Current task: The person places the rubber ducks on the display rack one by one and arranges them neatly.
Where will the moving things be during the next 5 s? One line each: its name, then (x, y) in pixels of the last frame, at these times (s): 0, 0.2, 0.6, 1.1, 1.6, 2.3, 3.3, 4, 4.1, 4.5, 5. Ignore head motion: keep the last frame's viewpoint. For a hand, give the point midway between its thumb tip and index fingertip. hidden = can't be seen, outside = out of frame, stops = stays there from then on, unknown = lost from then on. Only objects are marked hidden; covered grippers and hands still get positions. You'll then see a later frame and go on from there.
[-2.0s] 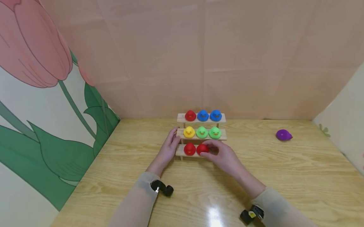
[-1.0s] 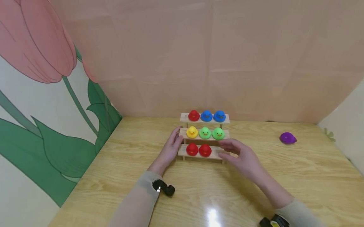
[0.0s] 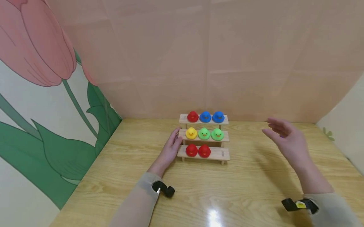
right hand: (273, 125) (279, 123) (291, 123) (297, 128) (296, 131) (296, 133) (293, 136) (292, 137) (292, 137) (290, 138) (287, 141)

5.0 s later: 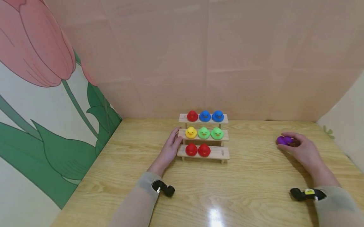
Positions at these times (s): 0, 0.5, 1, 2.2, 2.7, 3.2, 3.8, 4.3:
purple rubber duck: (284, 141) (283, 142) (282, 143) (282, 139) (273, 134) (259, 132) (246, 136) (234, 142)
right hand: (287, 140) (286, 140) (287, 141) (287, 139) (280, 134) (266, 132) (251, 138) (240, 143)

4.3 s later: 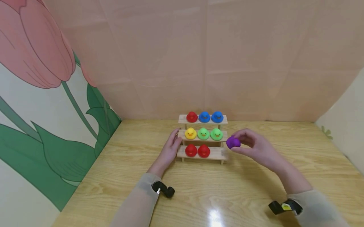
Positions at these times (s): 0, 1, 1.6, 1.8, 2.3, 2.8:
purple rubber duck: (233, 143) (222, 150) (219, 152) stops
right hand: (240, 144) (228, 151) (224, 153) stops

